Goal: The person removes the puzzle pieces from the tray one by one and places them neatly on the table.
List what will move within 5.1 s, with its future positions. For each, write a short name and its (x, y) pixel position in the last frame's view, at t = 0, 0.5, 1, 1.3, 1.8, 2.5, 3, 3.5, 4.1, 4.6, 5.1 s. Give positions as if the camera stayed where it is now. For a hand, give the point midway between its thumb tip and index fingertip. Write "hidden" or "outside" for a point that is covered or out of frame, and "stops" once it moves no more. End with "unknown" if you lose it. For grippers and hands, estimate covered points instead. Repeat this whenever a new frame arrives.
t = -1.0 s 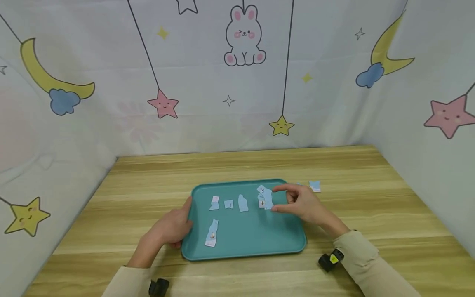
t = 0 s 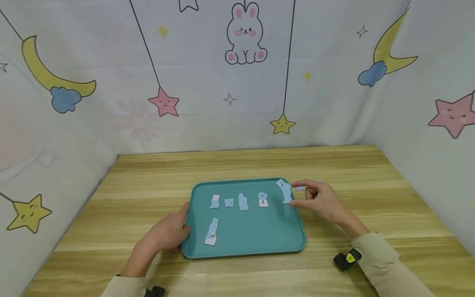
bent light blue paper puzzle piece: (286, 190) (294, 187) (305, 183) (310, 182) (320, 178) (328, 177) (333, 176) (334, 180) (334, 182) stops
right hand: (286, 194) (294, 191) (304, 187) (310, 185) (319, 182) (327, 180) (331, 179) (333, 182) (332, 184) stops

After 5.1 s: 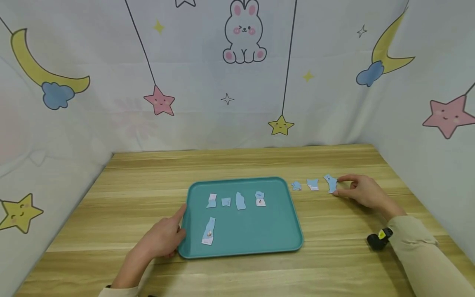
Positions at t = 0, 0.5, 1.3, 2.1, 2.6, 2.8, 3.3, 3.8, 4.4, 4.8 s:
right hand: (329, 185) (328, 183) (291, 185) (264, 197) (257, 200) (251, 203) (242, 209) (232, 217) (225, 223) (220, 229)

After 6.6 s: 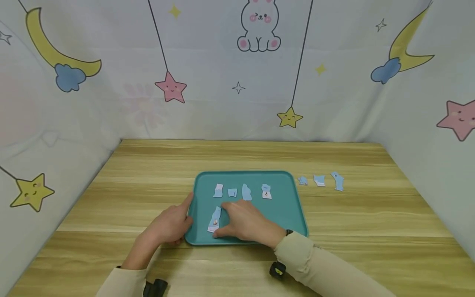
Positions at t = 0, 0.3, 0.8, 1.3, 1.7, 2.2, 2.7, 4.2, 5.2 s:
long blue and pink paper puzzle piece: (215, 220) (215, 220) (216, 219) (217, 218) (223, 213) (233, 207) (246, 201) (271, 188) (292, 186)
right hand: (215, 222) (214, 224) (214, 219) (215, 216) (221, 211) (231, 204) (243, 201) (269, 190) (289, 186)

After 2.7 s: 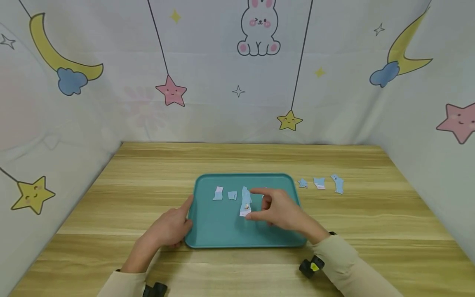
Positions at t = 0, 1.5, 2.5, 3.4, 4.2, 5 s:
long blue and pink paper puzzle piece: (246, 204) (271, 191) (292, 188) (314, 187) (327, 186) (344, 187)
right hand: (243, 203) (269, 192) (289, 189) (310, 187) (325, 185) (340, 186)

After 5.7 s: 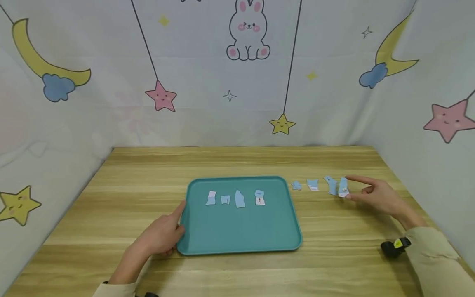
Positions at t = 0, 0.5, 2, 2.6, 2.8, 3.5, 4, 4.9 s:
right hand: (340, 185) (343, 184) (345, 181) (342, 178) (337, 176) (304, 179) (284, 183) (262, 193)

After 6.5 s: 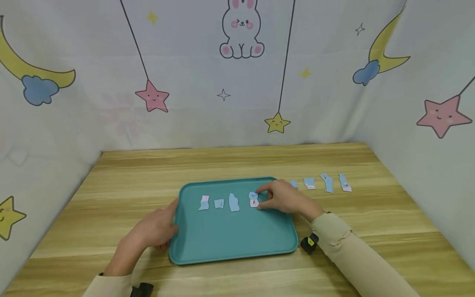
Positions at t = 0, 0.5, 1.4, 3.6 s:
short blue and pink puzzle piece with red mark: (254, 200) (254, 200) (255, 199) (273, 195)
right hand: (253, 199) (252, 200) (254, 197) (273, 194)

